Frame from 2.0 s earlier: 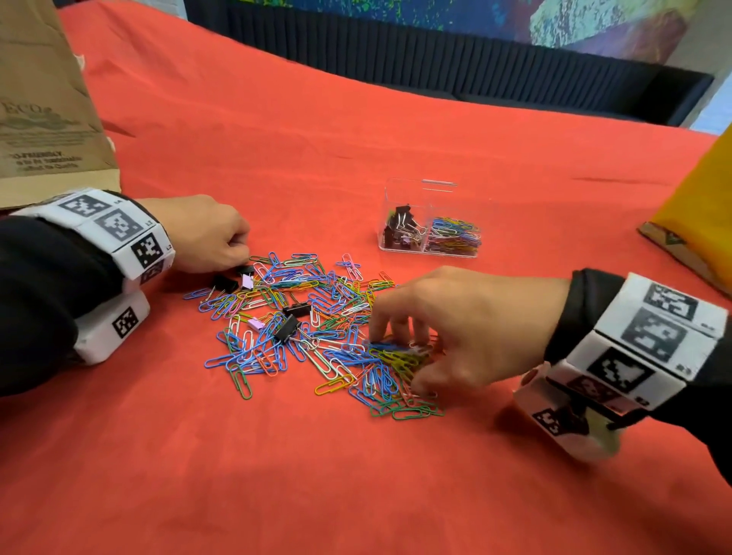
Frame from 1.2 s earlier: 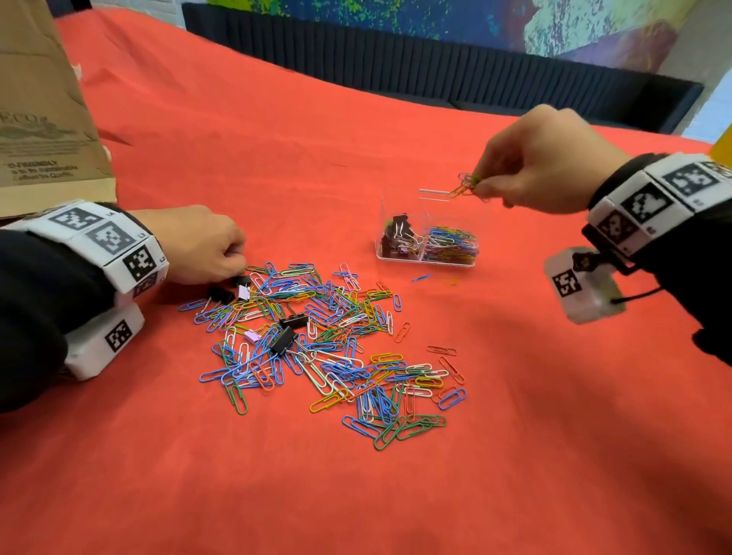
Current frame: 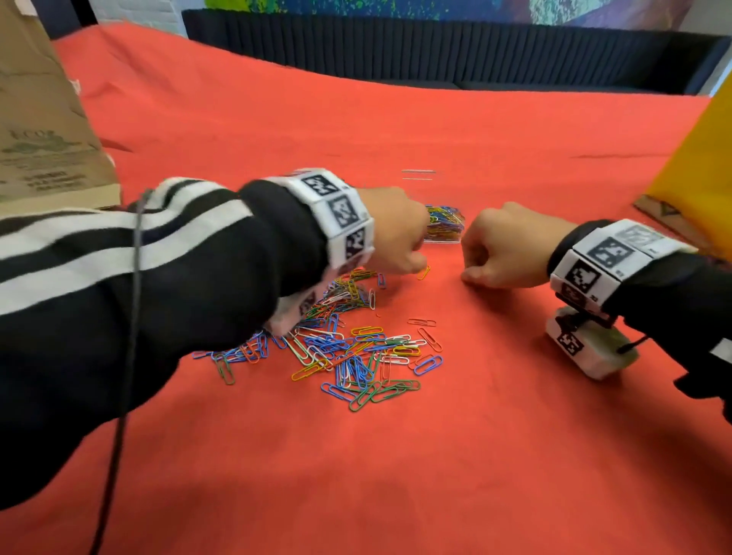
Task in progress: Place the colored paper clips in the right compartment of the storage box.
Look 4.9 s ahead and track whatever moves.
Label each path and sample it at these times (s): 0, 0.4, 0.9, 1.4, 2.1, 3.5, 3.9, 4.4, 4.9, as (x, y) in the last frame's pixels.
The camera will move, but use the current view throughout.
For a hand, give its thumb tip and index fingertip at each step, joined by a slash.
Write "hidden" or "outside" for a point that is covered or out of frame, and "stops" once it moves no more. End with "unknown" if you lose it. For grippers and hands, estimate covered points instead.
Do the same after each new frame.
small bunch of orange and blue paper clips: hidden hidden (428, 326) (425, 308) (465, 178) hidden hidden hidden hidden
bunch of yellow, green and mixed paper clips: hidden hidden hidden hidden hidden (400, 320) (404, 256) (445, 179) (438, 178)
left hand: (430, 260)/(396, 250) (418, 270)/(422, 275) (439, 362)/(437, 318) (417, 309)/(418, 301) (450, 172)/(459, 173) (401, 317)/(406, 308) (414, 248)/(415, 245) (457, 166)/(458, 166) (456, 169)/(465, 166)
right hand: (464, 274)/(480, 277) (464, 271)/(467, 276) (462, 270)/(465, 273) (464, 270)/(463, 274) (462, 270)/(461, 272) (461, 271)/(463, 275) (462, 273)/(463, 277) (457, 271)/(455, 268) (456, 268)/(456, 268)

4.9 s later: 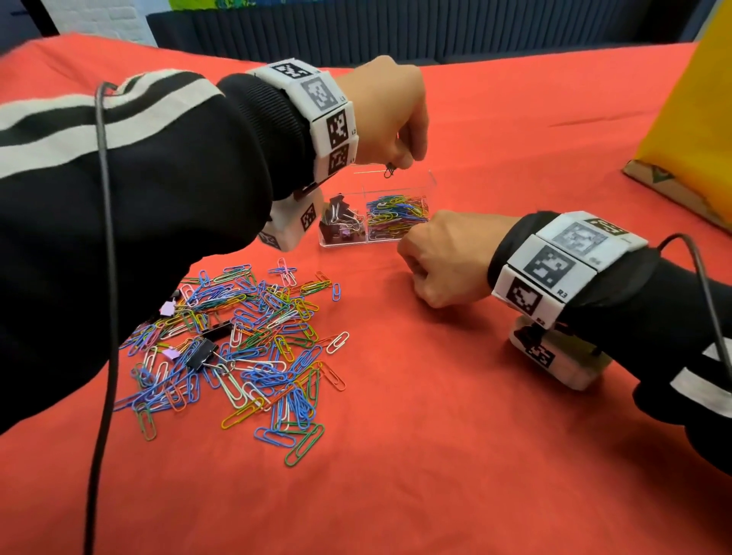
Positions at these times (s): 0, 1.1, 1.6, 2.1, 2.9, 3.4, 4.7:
bunch of multicolored paper clips: hidden (301, 312) (290, 287) (368, 166) hidden hidden hidden
left hand: (408, 157)/(419, 153) (306, 344)/(322, 298) (300, 271)/(314, 268) (379, 150)/(387, 140) (405, 154)/(407, 148) (363, 317)/(358, 296) (410, 159)/(420, 158)

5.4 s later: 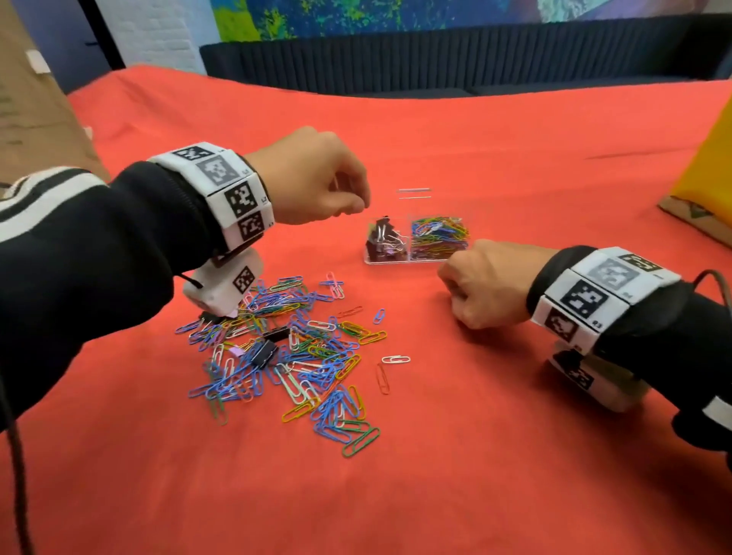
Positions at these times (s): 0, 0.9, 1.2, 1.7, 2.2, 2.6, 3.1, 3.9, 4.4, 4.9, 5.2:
bunch of blue and green paper clips: hidden (286, 291) (307, 291) (371, 204) hidden hidden hidden hidden hidden hidden hidden
bunch of blue and white paper clips: hidden hidden hidden hidden hidden hidden (273, 307) (360, 263) (445, 188) hidden hidden
left hand: (358, 204)/(364, 208) (222, 265)/(212, 266) (220, 265)/(205, 270) (221, 269)/(207, 274) stops
right hand: (457, 299)/(458, 297) (302, 305)/(268, 290) (313, 295)/(303, 294) (385, 206)/(376, 203) (436, 193)/(435, 191) (375, 251)/(365, 254) (282, 323)/(235, 299) (368, 271)/(358, 271) (452, 192)/(445, 191) (411, 241)/(388, 243) (378, 358)/(320, 320)

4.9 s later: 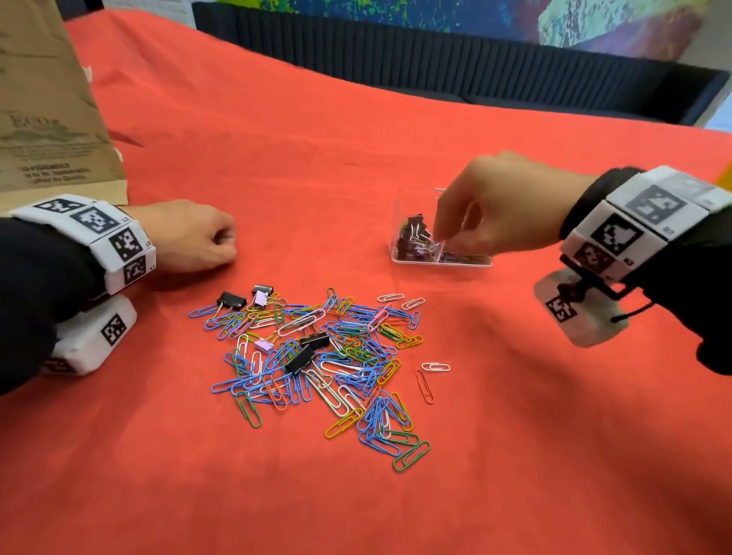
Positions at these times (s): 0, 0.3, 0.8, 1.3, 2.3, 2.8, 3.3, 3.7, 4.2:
bunch of multicolored paper clips: (393, 324) (397, 323) (424, 337) (507, 196) hidden hidden hidden hidden hidden
small bunch of yellow and green paper clips: hidden hidden hidden (462, 309) (462, 309) (445, 315) (430, 356) (428, 347) (486, 188)
right hand: (458, 244)/(433, 244) (418, 363)/(354, 316) (426, 328)/(415, 328) (502, 182)/(491, 180) (510, 197)/(467, 205) (456, 321)/(435, 322) (416, 379)/(397, 343) (446, 352)/(430, 350) (501, 195)/(486, 187)

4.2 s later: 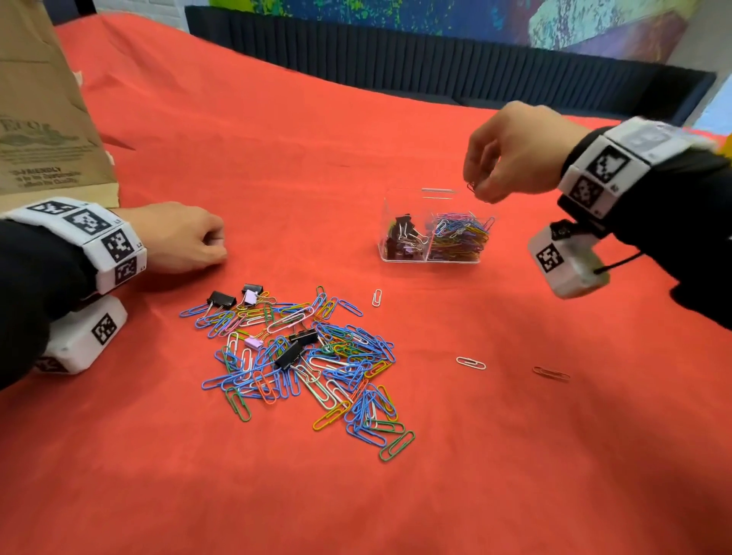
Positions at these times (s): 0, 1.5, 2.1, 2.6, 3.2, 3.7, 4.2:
bunch of mostly blue paper clips: hidden hidden (366, 344) (366, 344) (367, 344) (370, 342) (466, 189)
right hand: (485, 193)/(470, 185) (471, 367)/(445, 365) (485, 220)/(463, 229) (473, 348)/(458, 340) (379, 328)/(355, 333) (377, 339)/(364, 340) (476, 194)/(470, 186)

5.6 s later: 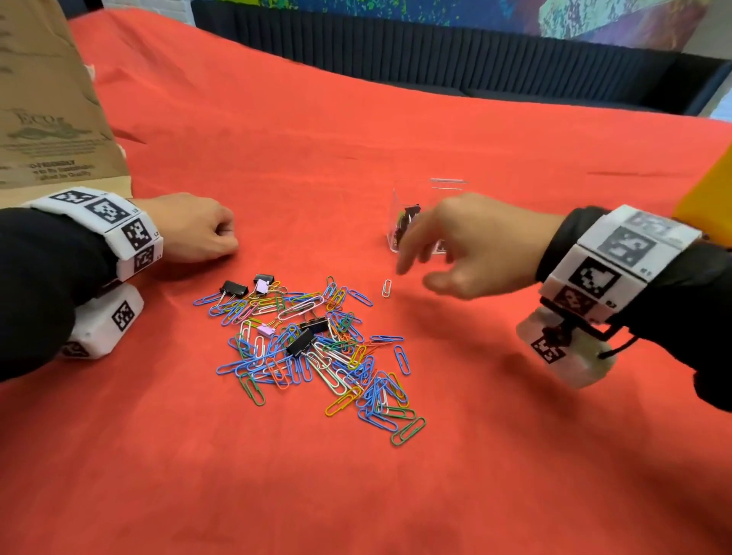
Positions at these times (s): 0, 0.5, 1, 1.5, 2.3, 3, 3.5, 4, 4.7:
bunch of green, white and mixed paper clips: (345, 332) (348, 333) (392, 284) (488, 177) hidden hidden hidden hidden hidden
bunch of blue, green and orange paper clips: hidden hidden hidden (383, 398) (383, 398) (383, 398) (385, 390) (404, 309) (470, 196)
right hand: (426, 281)/(393, 279) (338, 365)/(312, 328) (406, 274)/(401, 271) (498, 173)/(493, 169) (499, 184)/(459, 200) (489, 181)/(451, 195) (390, 420)/(338, 339) (405, 311)/(398, 309) (479, 189)/(463, 180)

